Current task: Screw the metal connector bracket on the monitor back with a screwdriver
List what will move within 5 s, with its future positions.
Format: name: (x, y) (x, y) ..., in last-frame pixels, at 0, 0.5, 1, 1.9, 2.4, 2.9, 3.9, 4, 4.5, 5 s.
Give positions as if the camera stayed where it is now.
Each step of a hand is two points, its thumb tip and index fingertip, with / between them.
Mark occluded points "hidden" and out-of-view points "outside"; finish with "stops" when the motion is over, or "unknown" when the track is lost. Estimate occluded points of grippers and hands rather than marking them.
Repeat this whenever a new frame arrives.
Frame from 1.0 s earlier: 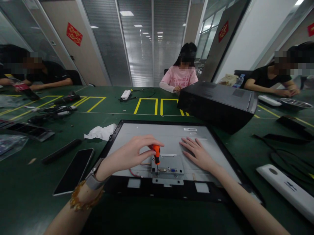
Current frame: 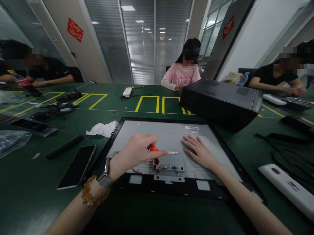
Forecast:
left hand: (169, 153)/(151, 152) (162, 149)/(172, 149) (162, 146)/(173, 146) (169, 148)/(161, 160) (161, 140)/(153, 162) (162, 148)/(165, 156) (164, 149)/(162, 159) (165, 155)/(158, 163) (167, 153)/(168, 148) (159, 156)/(171, 151)

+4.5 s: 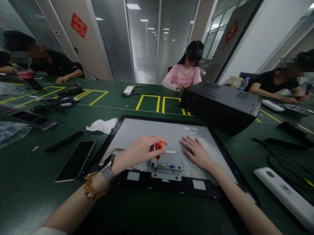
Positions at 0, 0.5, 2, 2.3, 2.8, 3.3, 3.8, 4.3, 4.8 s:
orange and black screwdriver: (158, 151) (159, 151) (158, 153) (159, 151) (159, 153) (165, 152) (166, 156) (170, 158) (167, 162)
left hand: (166, 151)/(167, 147) (158, 154)/(169, 150) (167, 159)/(162, 156) (161, 156)/(164, 154) (163, 157)/(164, 157) (171, 153)/(168, 151) (173, 157)/(170, 155) (173, 161)/(174, 155) (180, 167)/(166, 163)

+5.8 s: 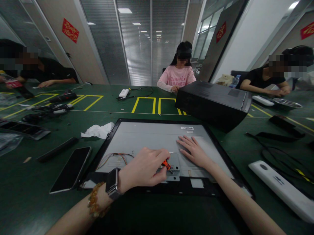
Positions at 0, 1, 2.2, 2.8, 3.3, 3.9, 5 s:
left hand: (167, 167)/(167, 163) (164, 175)/(173, 173) (166, 169)/(175, 168) (170, 173)/(176, 171) (168, 166)/(175, 168) (168, 165)/(173, 159) (166, 161)/(169, 155)

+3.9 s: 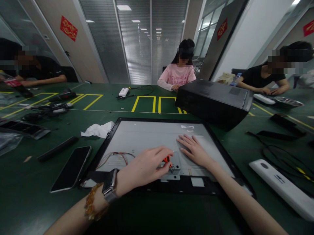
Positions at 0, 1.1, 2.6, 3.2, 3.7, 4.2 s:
left hand: (169, 164)/(173, 158) (166, 161)/(169, 154) (166, 161)/(169, 157) (168, 165)/(171, 165) (173, 162)/(172, 159) (173, 162)/(177, 150)

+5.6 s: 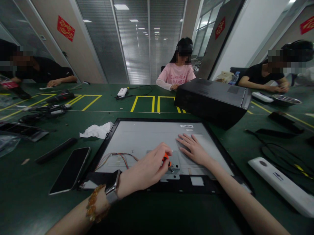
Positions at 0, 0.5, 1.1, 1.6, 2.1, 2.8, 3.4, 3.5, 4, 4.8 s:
left hand: (169, 161)/(172, 160) (169, 166)/(175, 163) (171, 164)/(169, 159) (174, 166)/(177, 170) (171, 161)/(174, 160) (173, 163)/(167, 159) (171, 163)/(181, 159) (174, 166)/(178, 164) (172, 166)/(181, 158) (174, 167)/(176, 158)

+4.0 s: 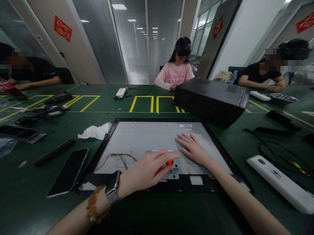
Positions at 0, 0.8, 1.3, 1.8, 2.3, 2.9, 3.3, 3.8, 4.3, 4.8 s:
left hand: (171, 166)/(180, 158) (173, 167)/(175, 157) (172, 164)/(176, 157) (171, 164)/(176, 155) (171, 165)/(170, 159) (174, 164)/(168, 161) (167, 164)/(171, 163) (172, 171)/(175, 167) (170, 164)/(180, 152) (173, 166)/(176, 155)

